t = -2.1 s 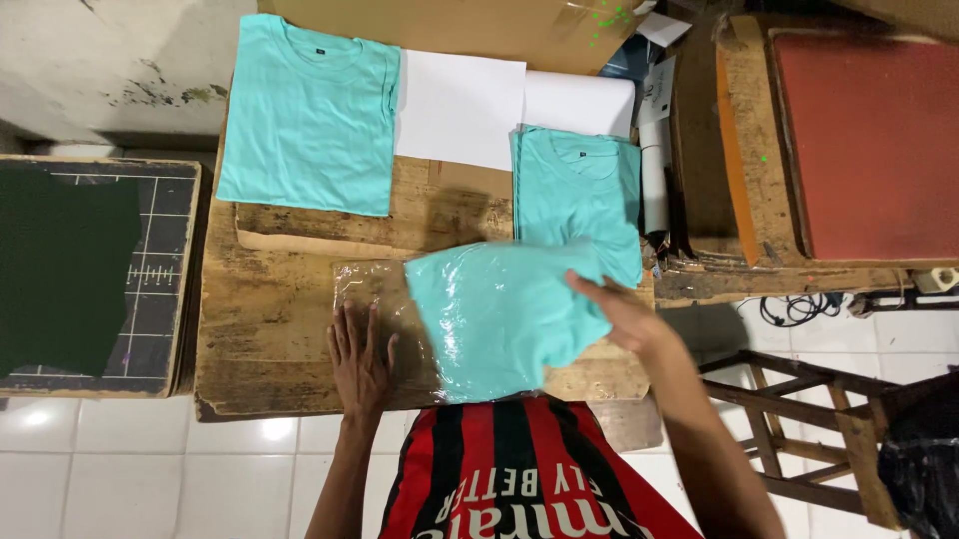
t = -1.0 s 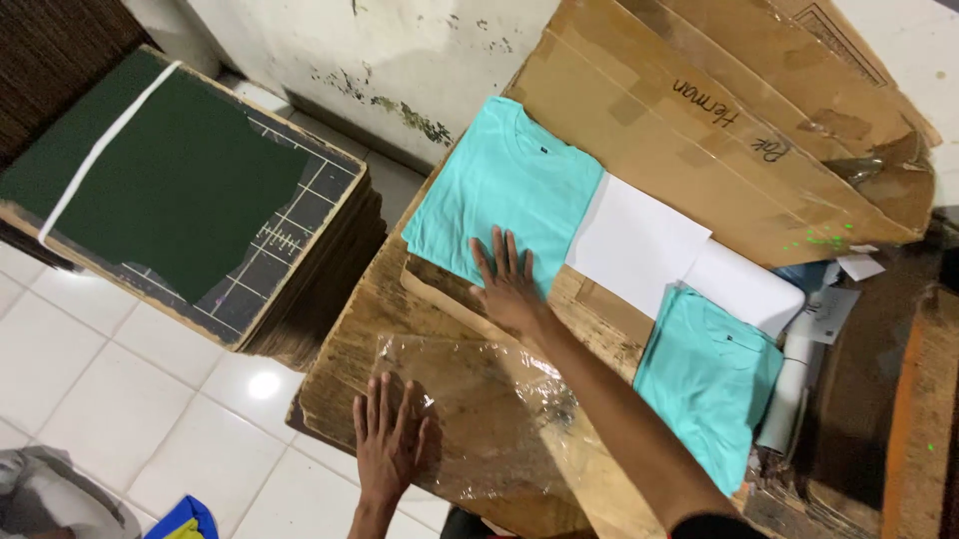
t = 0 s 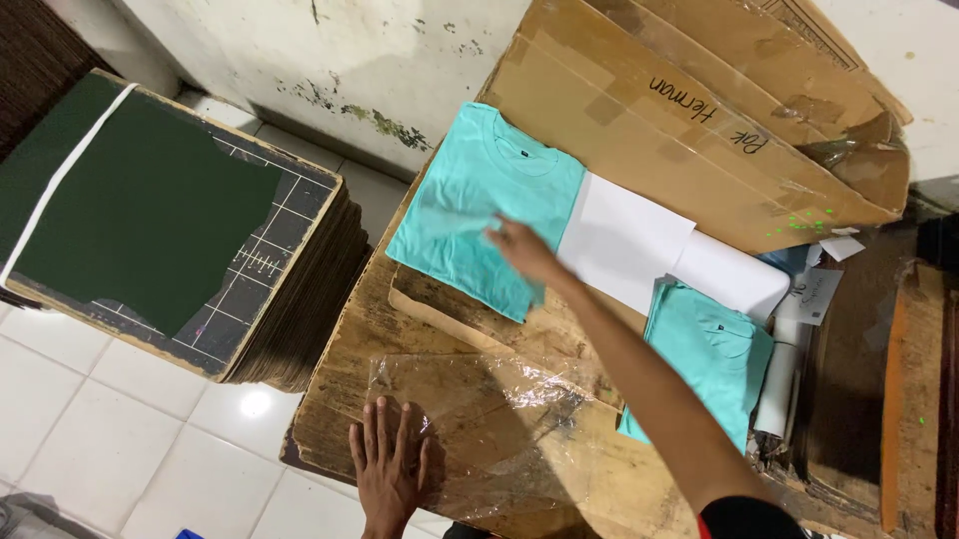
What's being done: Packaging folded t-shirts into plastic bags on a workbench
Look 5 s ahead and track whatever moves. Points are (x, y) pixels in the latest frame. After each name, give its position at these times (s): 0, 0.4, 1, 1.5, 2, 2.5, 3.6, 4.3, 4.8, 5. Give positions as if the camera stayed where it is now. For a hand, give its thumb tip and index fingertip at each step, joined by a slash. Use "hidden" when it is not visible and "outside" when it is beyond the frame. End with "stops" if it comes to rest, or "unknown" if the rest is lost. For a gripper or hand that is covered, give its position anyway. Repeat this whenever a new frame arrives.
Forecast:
folded turquoise t-shirt: (487, 207) (534, 127) (541, 105) (506, 123) (486, 210) (487, 219) (484, 203) stops
clear plastic bag: (472, 434) (472, 434) (472, 434) (472, 434) (472, 434) (472, 434) (468, 431) outside outside outside
left hand: (427, 442)/(406, 405) (429, 442)/(406, 406) (427, 441)/(405, 407) (427, 439)/(404, 404) (428, 437)/(407, 403) (430, 433)/(410, 408) (414, 432)/(366, 401) (650, 473)/(637, 487) outside outside
right hand: (484, 230)/(484, 223) (563, 74)/(556, 88) (568, 34)/(572, 31) (520, 116)/(537, 135) (499, 210)/(498, 193) (513, 135)/(523, 133) (576, 463)/(579, 446) outside outside outside

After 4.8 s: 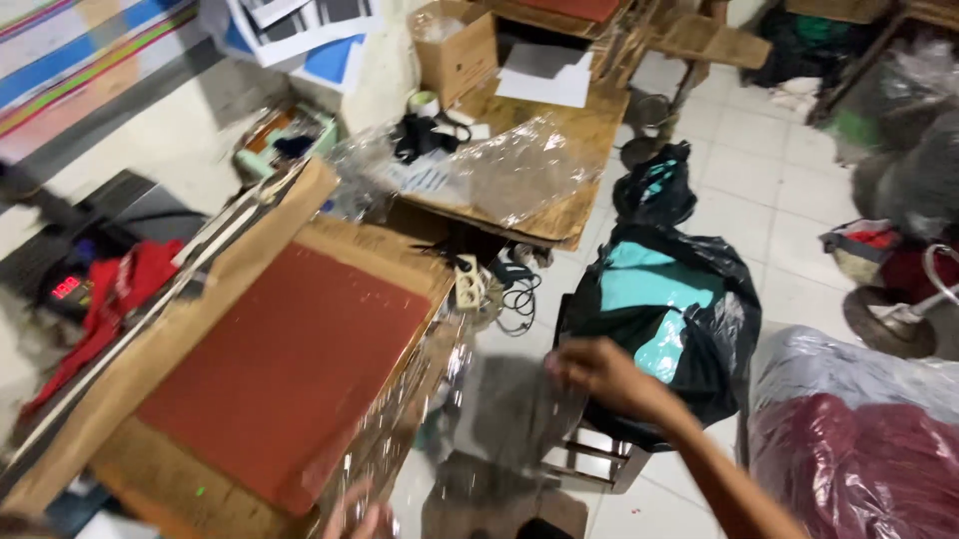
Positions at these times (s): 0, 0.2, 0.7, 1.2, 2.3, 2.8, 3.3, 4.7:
clear plastic bag: (457, 434) (477, 308) (528, 164) (516, 181) (523, 166) (523, 166) hidden hidden
folded turquoise t-shirt: (652, 299) (652, 299) (652, 299) (652, 299) (652, 299) (685, 233) hidden outside
clear plastic bag: hidden hidden (646, 337) (646, 337) (646, 337) (696, 237) hidden outside
left hand: (373, 509)/(370, 481) (411, 313)/(401, 294) (471, 161)/(461, 156) (465, 184)/(444, 179) (456, 422)/(458, 420) (429, 522)/(434, 511) outside outside
right hand: (563, 369)/(551, 375) (596, 217)/(585, 220) (601, 121)/(599, 123) (586, 151)/(592, 145) (715, 277)/(717, 284) (737, 219)/(739, 210) unknown

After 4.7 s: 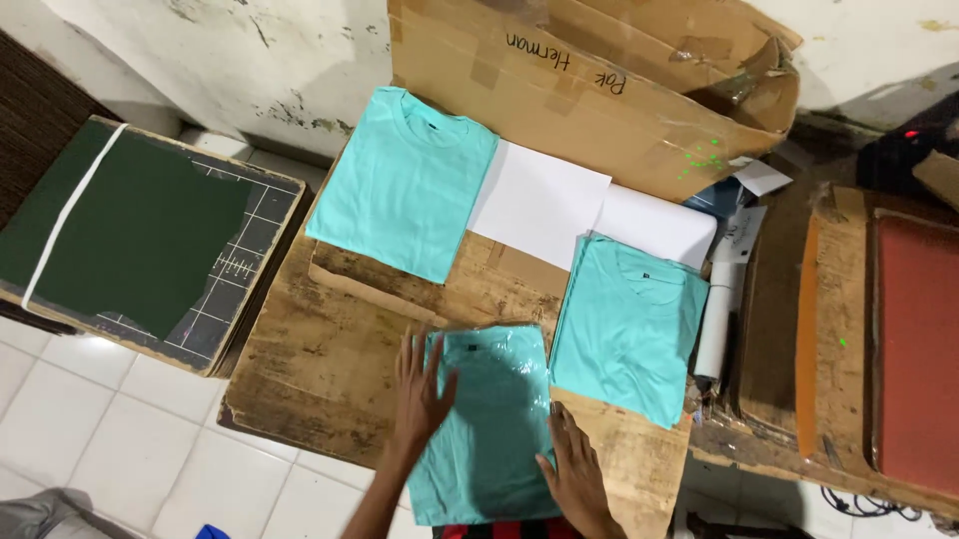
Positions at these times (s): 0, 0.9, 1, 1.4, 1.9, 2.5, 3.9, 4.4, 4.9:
folded turquoise t-shirt: (482, 424) (481, 407) (481, 407) (481, 407) (479, 412) (466, 370) (439, 379) stops
clear plastic bag: (482, 424) (481, 407) (481, 407) (481, 407) (479, 412) (466, 370) (439, 379) stops
left hand: (455, 366)/(440, 331) (442, 151)/(428, 133) (443, 151)/(429, 133) (423, 324)/(425, 308) (417, 436)/(405, 424) (410, 408)/(396, 386) (438, 401)/(419, 365) (482, 364)/(478, 331) (483, 361)/(479, 330)
right hand: (536, 455)/(550, 413) (529, 457)/(547, 416) (529, 458)/(547, 416) (552, 450)/(562, 411) (550, 431)/(555, 428) (537, 418)/(545, 409) (521, 432)/(518, 414) (549, 379)/(551, 384) (541, 404)/(537, 397)

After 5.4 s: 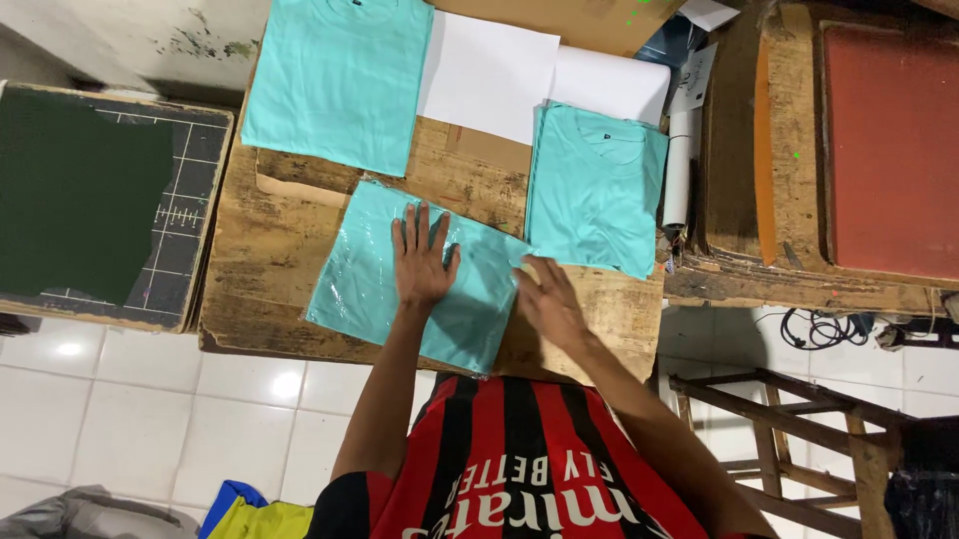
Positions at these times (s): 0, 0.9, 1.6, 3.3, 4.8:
folded turquoise t-shirt: (418, 275) (418, 275) (418, 275) (669, 396) (591, 188)
clear plastic bag: (418, 275) (422, 275) (421, 276) (666, 398) (411, 276)
left hand: (459, 244)/(448, 213) (460, 244)/(449, 213) (485, 316)/(480, 290) (640, 341)/(653, 311) (357, 276)/(333, 247)
right hand: (523, 292)/(512, 277) (537, 369)/(537, 365) (509, 321)/(509, 318) (671, 483)/(688, 454) (601, 267)/(580, 237)

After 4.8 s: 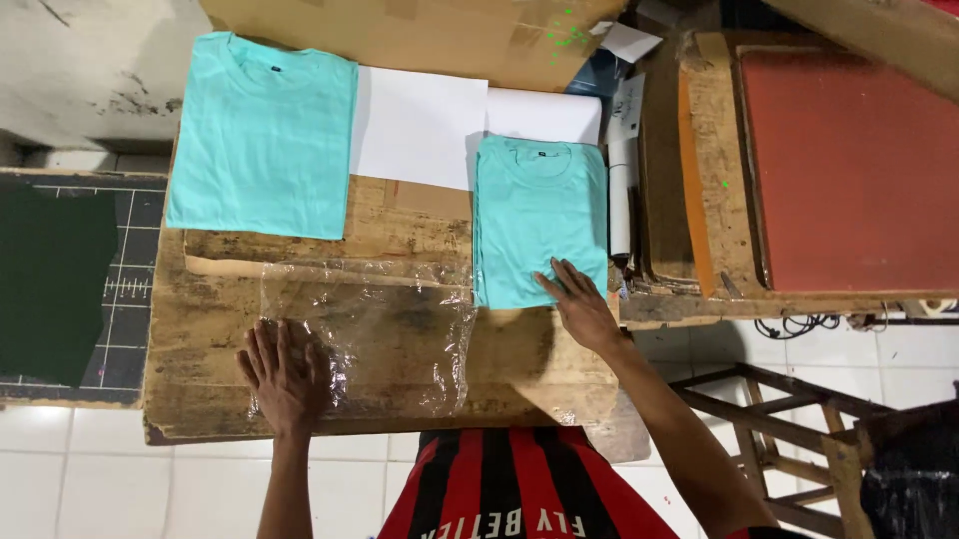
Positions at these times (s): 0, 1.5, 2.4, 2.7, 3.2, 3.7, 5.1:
clear plastic bag: (367, 338) (656, 341) outside outside outside outside outside
left hand: (311, 347)/(284, 321) (525, 301)/(529, 320) outside outside outside outside outside
right hand: (558, 303)/(534, 277) (835, 398)/(816, 379) outside outside outside outside outside

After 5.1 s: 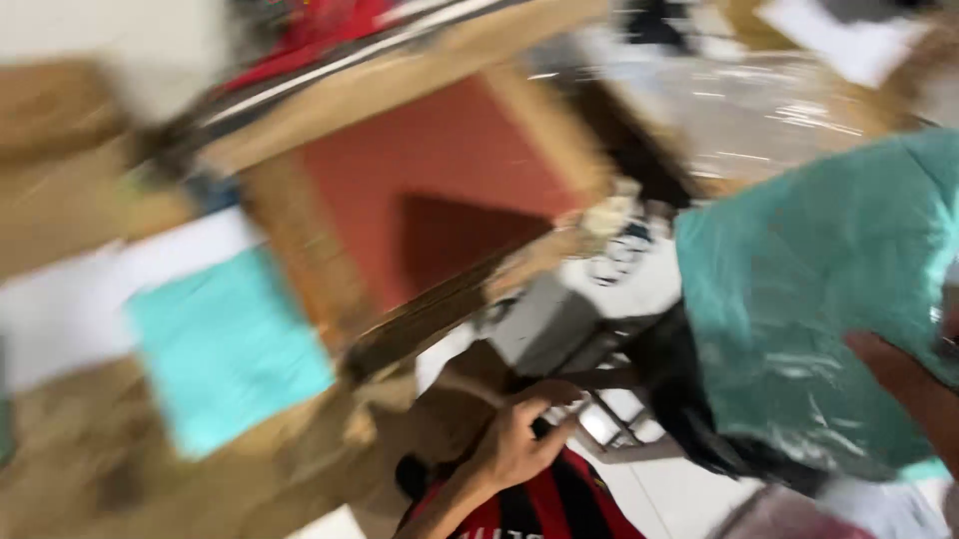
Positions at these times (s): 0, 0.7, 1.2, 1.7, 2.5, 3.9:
folded turquoise t-shirt: (817, 307) (164, 531) (155, 507) outside stops
clear plastic bag: (817, 307) (179, 520) (163, 502) outside stops
left hand: (575, 415)/(581, 394) outside/(202, 538) outside outside outside outside
right hand: (855, 338)/(921, 329) outside/(122, 502) (261, 492)/(265, 483) (176, 518)/(179, 499) (173, 519)/(179, 520) (143, 450)/(165, 434)

